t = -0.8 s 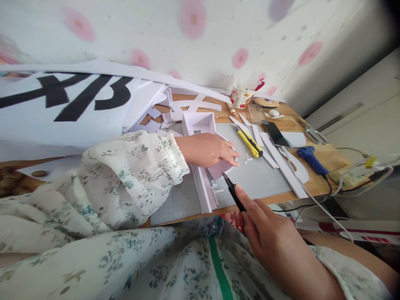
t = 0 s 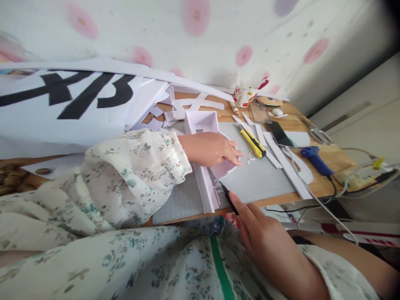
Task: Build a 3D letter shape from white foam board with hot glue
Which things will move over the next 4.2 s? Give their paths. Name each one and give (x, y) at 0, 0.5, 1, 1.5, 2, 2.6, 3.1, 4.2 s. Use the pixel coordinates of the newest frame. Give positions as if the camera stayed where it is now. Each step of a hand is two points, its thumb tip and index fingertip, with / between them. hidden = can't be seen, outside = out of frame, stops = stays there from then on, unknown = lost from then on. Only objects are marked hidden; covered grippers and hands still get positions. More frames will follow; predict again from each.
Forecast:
white foam board 3D letter: (207, 163) (207, 163) (207, 163) (207, 162) (210, 158) (208, 158) (239, 154) (314, 106)
black craft knife: (230, 200) (235, 194) (232, 196) (236, 210) (262, 170) (268, 168) (343, 204) hidden
left hand: (219, 155)/(239, 166) (219, 155)/(239, 166) (220, 155)/(240, 166) (220, 157)/(239, 167) (208, 141)/(206, 129) (196, 148)/(197, 143) (201, 157)/(207, 163) (213, 198)/(210, 200)
right hand: (245, 219)/(232, 194) (246, 217)/(237, 187) (244, 218)/(232, 190) (246, 221)/(229, 196) (270, 177)/(262, 163) (265, 174)/(257, 162) (284, 196)/(252, 150) (336, 164)/(321, 112)

